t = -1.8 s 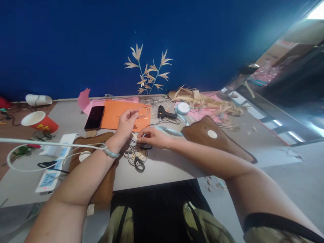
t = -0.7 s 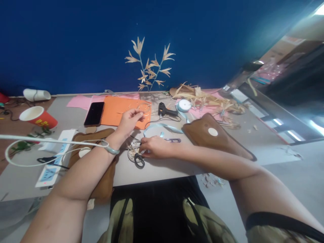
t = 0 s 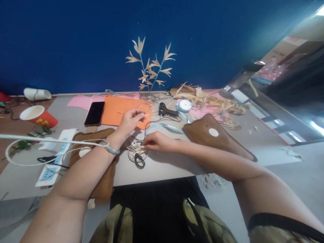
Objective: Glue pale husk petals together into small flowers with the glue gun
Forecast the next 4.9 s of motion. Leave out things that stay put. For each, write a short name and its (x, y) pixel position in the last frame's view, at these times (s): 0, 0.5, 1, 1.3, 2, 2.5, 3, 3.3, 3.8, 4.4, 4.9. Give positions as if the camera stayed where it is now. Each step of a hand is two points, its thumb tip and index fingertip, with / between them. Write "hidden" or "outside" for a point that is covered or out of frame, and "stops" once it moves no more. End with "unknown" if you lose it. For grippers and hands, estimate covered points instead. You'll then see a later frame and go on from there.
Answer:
small bunch of pale husk petals: hidden hidden (150, 132) (150, 117) (146, 109) (144, 113) (145, 113) (146, 113) (149, 110) (152, 109) (152, 109)
left hand: (146, 113)/(145, 113) (146, 113)/(145, 113) (149, 113)/(149, 117) (150, 114)/(149, 119) (137, 103)/(140, 109) (147, 112)/(146, 118) (145, 111)/(143, 117) (142, 109)/(143, 116) (144, 109)/(142, 115) (147, 109)/(147, 116) (150, 111)/(148, 117)
right hand: (146, 147)/(143, 147) (147, 151)/(146, 152) (152, 137)/(152, 138) (151, 119)/(153, 121) (151, 109)/(153, 112) (151, 120)/(150, 119) (148, 114)/(150, 119) (149, 114)/(151, 119) (154, 107)/(155, 111) (157, 104)/(159, 108) (158, 101)/(157, 110)

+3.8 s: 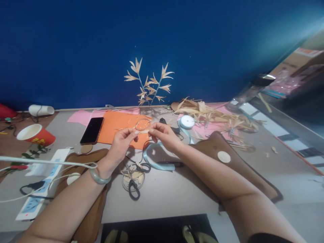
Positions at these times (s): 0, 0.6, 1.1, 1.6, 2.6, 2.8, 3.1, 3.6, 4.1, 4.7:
small bunch of pale husk petals: (143, 132) (147, 131) (147, 131) (147, 137) (149, 133) (147, 132) (148, 136) (146, 136) (139, 129) (140, 130)
left hand: (138, 131)/(137, 137) (141, 132)/(141, 139) (144, 134)/(142, 140) (146, 139)/(147, 145) (149, 142)/(148, 143) (148, 140)/(145, 140) (148, 144)/(145, 143) (146, 141)/(143, 140) (141, 135)/(138, 135) (141, 136)/(138, 136)
right hand: (149, 129)/(151, 133) (152, 126)/(154, 130) (154, 123)/(153, 131) (146, 140)/(146, 141) (152, 125)/(151, 133) (151, 125)/(150, 134) (146, 136)/(151, 137) (149, 129)/(153, 134) (137, 177)/(141, 176) (140, 170)/(141, 172)

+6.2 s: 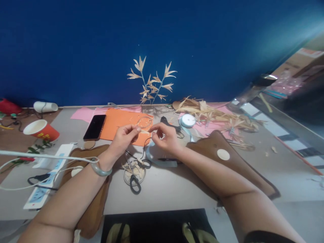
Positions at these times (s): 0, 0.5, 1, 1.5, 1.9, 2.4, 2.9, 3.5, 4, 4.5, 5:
small bunch of pale husk petals: (143, 130) (142, 133) (143, 134) (142, 132) (147, 134) (149, 134) (147, 134) (142, 128) (144, 128) stops
left hand: (142, 128)/(139, 134) (135, 122)/(139, 132) (143, 128)/(144, 135) (145, 132)/(144, 136) (149, 136)/(147, 141) (150, 138)/(146, 142) (147, 137)/(144, 140) (144, 133)/(141, 135) (144, 134)/(142, 137) stops
right hand: (152, 133)/(149, 132) (144, 135)/(147, 138) (143, 135)/(147, 138) (144, 133)/(146, 138) (145, 133)/(148, 134) (148, 130)/(151, 133) (149, 127)/(153, 131) (145, 169)/(143, 174) (146, 160)/(145, 162) (145, 162)/(143, 165) (144, 160)/(144, 160)

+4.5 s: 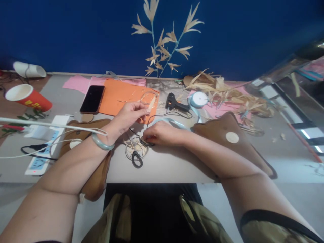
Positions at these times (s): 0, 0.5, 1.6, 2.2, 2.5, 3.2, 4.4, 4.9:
small bunch of pale husk petals: (151, 104) (151, 104) (151, 100) (147, 98) (146, 97) (148, 98) (160, 102) (142, 89)
left hand: (152, 110)/(148, 113) (151, 111)/(148, 113) (155, 110)/(153, 109) (153, 104)/(149, 109) (150, 102)/(149, 106) (153, 106)/(150, 109) (155, 111)/(154, 111) (143, 98)/(141, 100)
right hand: (149, 139)/(147, 142) (148, 137)/(148, 137) (159, 98)/(162, 106) (155, 104)/(156, 109) (153, 107)/(152, 111) (152, 106)/(154, 112) (156, 104)/(158, 108) (161, 99)/(166, 99)

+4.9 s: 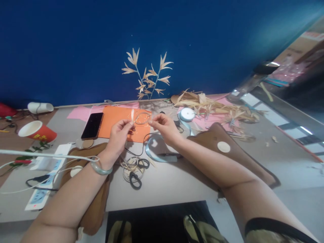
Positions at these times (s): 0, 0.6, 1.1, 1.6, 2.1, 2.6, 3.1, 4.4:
small bunch of pale husk petals: (133, 115) (126, 112) (127, 114) (127, 114) (126, 114) (133, 116) (138, 119) (145, 123)
left hand: (134, 122)/(133, 124) (129, 119)/(128, 120) (129, 119)/(128, 122) (128, 119)/(127, 120) (129, 119)/(128, 121) (136, 122)/(134, 123) (140, 127)/(141, 127) (145, 129)/(144, 130)
right hand: (149, 121)/(154, 121) (144, 134)/(143, 133) (136, 151)/(139, 154) (139, 146)/(140, 147) (138, 139)/(139, 141) (140, 128)/(143, 128) (140, 129)/(142, 132) (142, 127)/(146, 128)

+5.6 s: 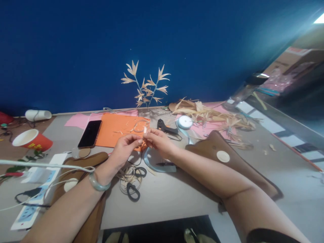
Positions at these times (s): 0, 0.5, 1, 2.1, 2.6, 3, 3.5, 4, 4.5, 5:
black hot glue gun: (165, 128) (165, 128) (164, 128) (156, 125) (155, 127) stops
small bunch of pale husk petals: (145, 131) (145, 130) (139, 126) (135, 122) stops
left hand: (145, 140)/(143, 140) (143, 139)/(142, 140) (137, 134)/(136, 135) (132, 131)/(133, 132) stops
right hand: (143, 134)/(147, 138) (145, 129)/(148, 136) (165, 132)/(168, 128) (153, 132)/(152, 130) (153, 134)/(151, 133) (153, 134)/(150, 133) (153, 135)/(151, 134) (153, 134)/(150, 131) (153, 134)/(150, 131) (153, 136)/(151, 135)

